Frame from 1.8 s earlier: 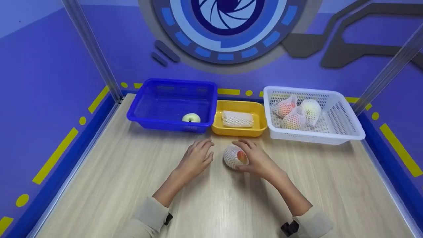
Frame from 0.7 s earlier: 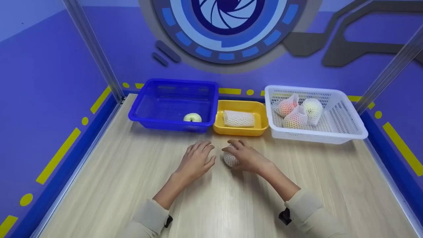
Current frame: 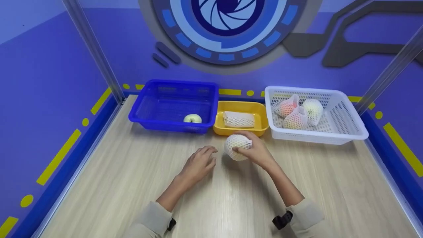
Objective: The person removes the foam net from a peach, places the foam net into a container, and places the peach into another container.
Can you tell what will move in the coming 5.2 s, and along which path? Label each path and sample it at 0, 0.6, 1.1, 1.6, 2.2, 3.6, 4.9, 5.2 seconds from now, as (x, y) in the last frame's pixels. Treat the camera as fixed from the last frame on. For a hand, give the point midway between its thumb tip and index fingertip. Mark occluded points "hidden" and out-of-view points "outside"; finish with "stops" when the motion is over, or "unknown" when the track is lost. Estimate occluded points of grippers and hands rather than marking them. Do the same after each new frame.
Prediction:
yellow peach: (237, 147) (237, 147) (235, 149) (232, 150) (228, 150) (227, 150) (193, 126) (181, 118)
white foam net: (237, 146) (237, 146) (235, 147) (234, 148) (233, 148) (236, 149) (244, 134) (244, 126)
left hand: (219, 156) (225, 149) (228, 152) (231, 155) (226, 151) (225, 155) (197, 129) (185, 121)
right hand: (236, 144) (241, 139) (238, 142) (237, 143) (237, 148) (239, 149) (254, 134) (255, 127)

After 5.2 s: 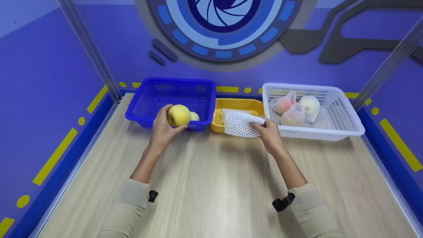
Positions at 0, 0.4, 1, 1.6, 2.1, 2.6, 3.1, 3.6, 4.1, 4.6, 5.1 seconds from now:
yellow peach: (178, 116) (171, 110) (172, 105) (170, 107) (172, 110) (174, 114) stops
white foam net: (241, 124) (240, 116) (238, 114) (235, 115) (233, 117) (232, 117) (235, 116) (240, 117) stops
left hand: (182, 119) (175, 113) (176, 106) (174, 108) (177, 112) (177, 117) (179, 111) (190, 114) (205, 134) (220, 141) (229, 145)
right hand: (253, 124) (252, 116) (252, 112) (249, 113) (248, 113) (242, 110) (241, 115) (253, 125) (265, 136) (278, 134) (286, 125)

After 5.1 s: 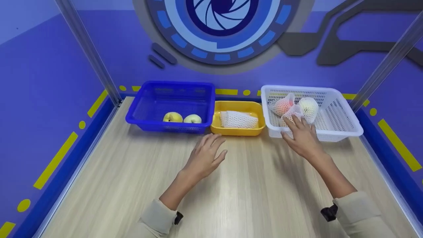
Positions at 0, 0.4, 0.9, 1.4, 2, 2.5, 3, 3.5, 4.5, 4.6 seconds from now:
white foam net: (293, 115) (293, 115) (293, 115) (289, 117) (288, 116) (288, 116) (288, 116) (288, 117) stops
left hand: (228, 147) (239, 150) (253, 148) (266, 139) (271, 125) stops
right hand: (285, 127) (292, 115) (295, 112) (293, 116) (293, 114) (291, 114) (289, 114) (288, 118) (286, 122) (286, 122)

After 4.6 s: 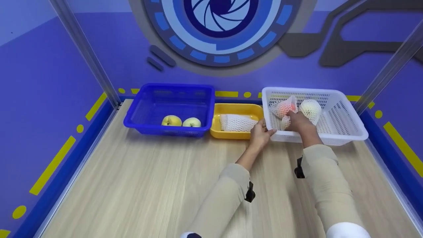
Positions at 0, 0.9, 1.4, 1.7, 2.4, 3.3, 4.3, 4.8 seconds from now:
yellow peach with red blush: (289, 122) (292, 119) (295, 113) (300, 115) (300, 126) (300, 134) (258, 154) (238, 162)
white foam net: (286, 122) (290, 119) (293, 113) (298, 115) (299, 126) (298, 134) (256, 155) (237, 162)
left hand: (273, 127) (273, 126) (273, 126) (272, 127) (272, 127) (272, 130) (232, 148) (218, 153)
right hand: (288, 125) (290, 120) (294, 114) (299, 116) (298, 127) (297, 136) (255, 156) (235, 164)

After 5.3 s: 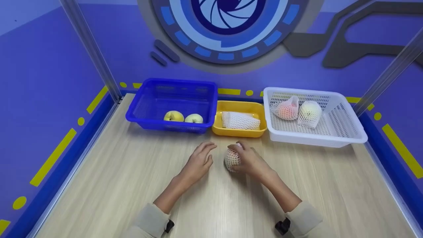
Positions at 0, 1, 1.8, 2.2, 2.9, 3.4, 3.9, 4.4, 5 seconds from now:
yellow peach with red blush: (235, 158) (234, 159) (233, 159) (232, 159) (237, 148) (237, 147) (236, 150) stops
white foam net: (233, 158) (234, 157) (232, 159) (231, 158) (235, 149) stops
left hand: (217, 153) (215, 155) (220, 156) (222, 156) (221, 154) (226, 150) (231, 155) stops
right hand: (233, 159) (245, 150) (230, 155) (228, 158) (234, 146) (239, 140) stops

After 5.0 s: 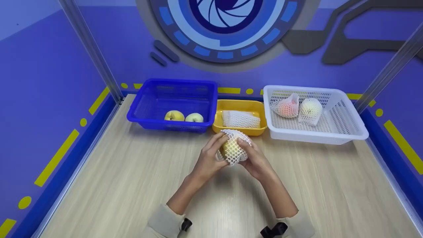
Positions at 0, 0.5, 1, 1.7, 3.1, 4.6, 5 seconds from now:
yellow peach with red blush: (233, 147) (229, 146) (224, 145) (217, 143) (194, 139) (186, 138) (184, 137)
white foam net: (235, 146) (235, 146) (241, 145) (245, 144) (250, 130) (235, 119) (235, 118)
left hand: (233, 151) (230, 150) (228, 148) (221, 146) (198, 143) (190, 141) (188, 140)
right hand: (238, 140) (241, 141) (246, 143) (253, 141) (259, 129) (246, 118) (248, 115)

